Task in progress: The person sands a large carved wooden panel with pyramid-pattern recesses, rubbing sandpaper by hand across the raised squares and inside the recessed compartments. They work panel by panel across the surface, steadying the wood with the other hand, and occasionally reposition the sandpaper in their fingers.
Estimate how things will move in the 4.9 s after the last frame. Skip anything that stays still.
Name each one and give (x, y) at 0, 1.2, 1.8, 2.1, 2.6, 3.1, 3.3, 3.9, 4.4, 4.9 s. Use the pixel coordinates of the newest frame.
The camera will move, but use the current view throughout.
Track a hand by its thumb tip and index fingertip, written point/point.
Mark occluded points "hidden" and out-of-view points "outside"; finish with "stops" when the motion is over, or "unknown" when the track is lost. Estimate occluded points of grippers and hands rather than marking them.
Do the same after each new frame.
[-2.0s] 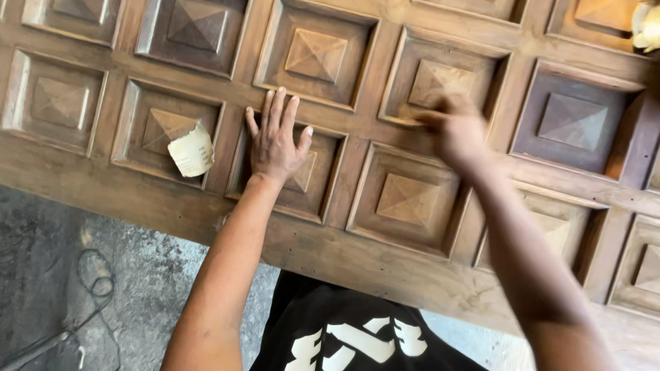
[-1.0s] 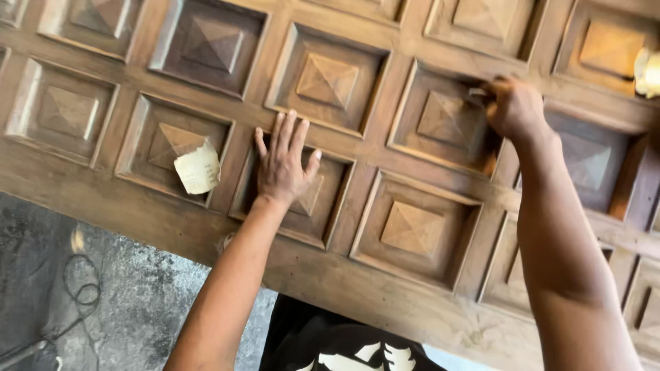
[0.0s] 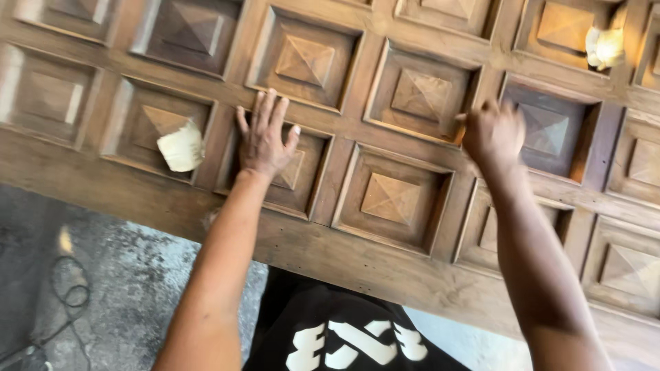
folded sandpaper piece: (462, 120) (369, 207) (388, 202) (396, 199) (338, 190) (315, 208) (189, 204) (118, 213) (116, 169) (140, 158)
torn cream-backed sandpaper sheet: (180, 146) (180, 146) (180, 146) (179, 140) (212, 129) (255, 162) stops
left hand: (297, 128)/(284, 97) (224, 289)/(212, 250) (299, 322)/(293, 301) (226, 183)/(205, 142) (227, 137)/(228, 129) (228, 218)/(230, 179) (179, 238)/(182, 197) (95, 214)/(111, 204) (121, 168)/(125, 171) (113, 154)/(122, 132)
right hand: (470, 115)/(472, 118) (370, 208)/(372, 202) (409, 203)/(411, 200) (395, 203)/(397, 200) (342, 194)/(343, 190) (312, 212)/(318, 203) (194, 211)/(197, 197) (128, 207)/(145, 186) (117, 199)/(97, 151) (134, 171)/(150, 169)

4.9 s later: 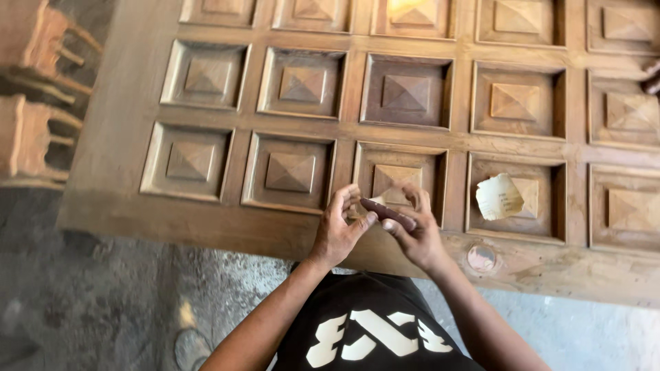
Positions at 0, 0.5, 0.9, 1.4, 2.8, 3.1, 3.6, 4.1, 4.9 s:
folded sandpaper piece: (388, 213) (381, 198) (407, 142) (424, 135) (379, 130) (404, 135) (397, 135) (435, 137) (426, 136)
left hand: (370, 214)/(362, 194) (370, 205)/(388, 194) (419, 162)/(435, 139) (418, 156)/(434, 144) (399, 140)/(410, 135) (417, 154)/(430, 145) (415, 150)/(426, 140) (429, 151)/(437, 143) (430, 149)/(437, 139)
right hand: (381, 226)/(394, 223) (396, 216)/(410, 212) (437, 194)/(480, 179) (438, 201)/(473, 183) stops

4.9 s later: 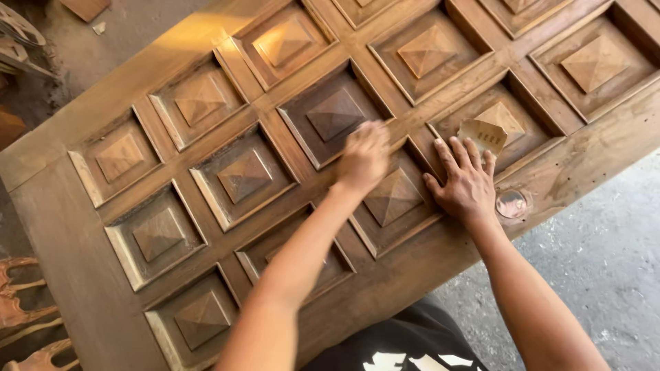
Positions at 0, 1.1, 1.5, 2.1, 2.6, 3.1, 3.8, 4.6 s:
folded sandpaper piece: (371, 134) (317, 239) (357, 261) (380, 132) (309, 135) (317, 136) (319, 137) (288, 129)
left hand: (383, 142)/(382, 129) (323, 241)/(319, 234) (355, 270)/(347, 266) (284, 217)/(249, 213) (283, 223)/(250, 224) (287, 221)/(253, 223) (288, 219)/(254, 223) (285, 226)/(253, 229)
right hand: (426, 175)/(441, 138) (431, 164)/(444, 134) (355, 270)/(351, 258) (387, 149)/(370, 133) (304, 144)/(299, 139) (318, 145)/(305, 142) (317, 145)/(308, 142) (288, 138)/(292, 136)

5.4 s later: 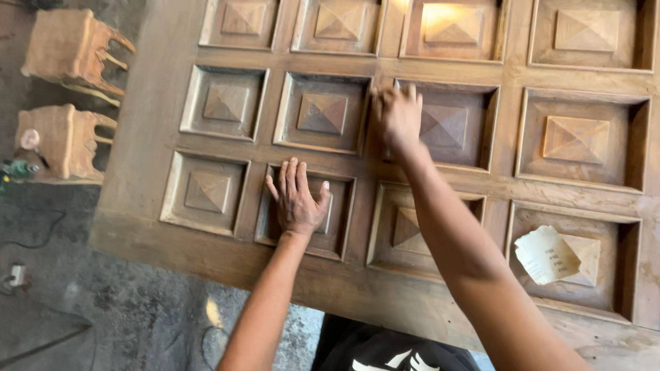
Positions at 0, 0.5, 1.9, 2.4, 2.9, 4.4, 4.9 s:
folded sandpaper piece: (379, 93) (400, 128) (396, 146) (418, 183) (359, 171) (384, 140) (389, 136)
left hand: (325, 183)/(301, 162) (327, 184)/(303, 165) (325, 180)/(303, 161) (345, 182)/(319, 158) (357, 177)/(368, 157) (384, 133)/(370, 140) (381, 130)/(381, 132)
right hand: (372, 102)/(377, 101) (392, 106)/(395, 102) (388, 137)/(392, 138) (411, 193)/(409, 187) (461, 193)/(466, 171) (500, 165)/(530, 143) (501, 167)/(530, 145)

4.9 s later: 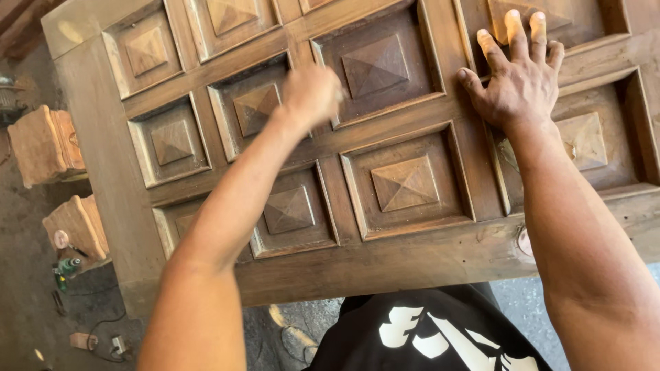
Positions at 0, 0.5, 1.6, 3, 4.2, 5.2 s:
folded sandpaper piece: (338, 95) (325, 55) (317, 33) (356, 128) (367, 189) (411, 170)
left hand: (328, 94)/(328, 95) (326, 65)/(317, 76) (320, 41)/(316, 46) (355, 123)/(349, 132) (367, 176)/(380, 181) (357, 227)/(330, 210)
right hand: (460, 74)/(483, 33) (460, 73)/(483, 32) (458, 73)/(484, 29) (463, 71)/(489, 28) (376, 195)/(369, 180) (418, 190)/(396, 174)

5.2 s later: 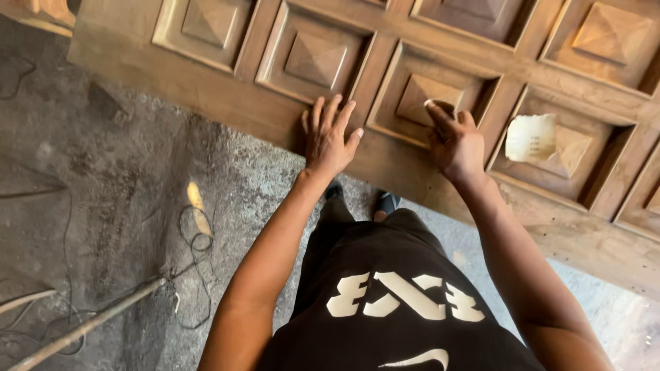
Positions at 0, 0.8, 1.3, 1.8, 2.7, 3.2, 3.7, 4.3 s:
folded sandpaper piece: (439, 108) (457, 118) hidden hidden (432, 130) (430, 133) (430, 142) (468, 78)
right hand: (430, 130)/(427, 102) (454, 143)/(450, 120) (467, 153)/(467, 157) (458, 154)/(457, 151) (423, 143)/(427, 119) (418, 147)/(424, 118) (415, 157)/(423, 127) (457, 96)/(461, 78)

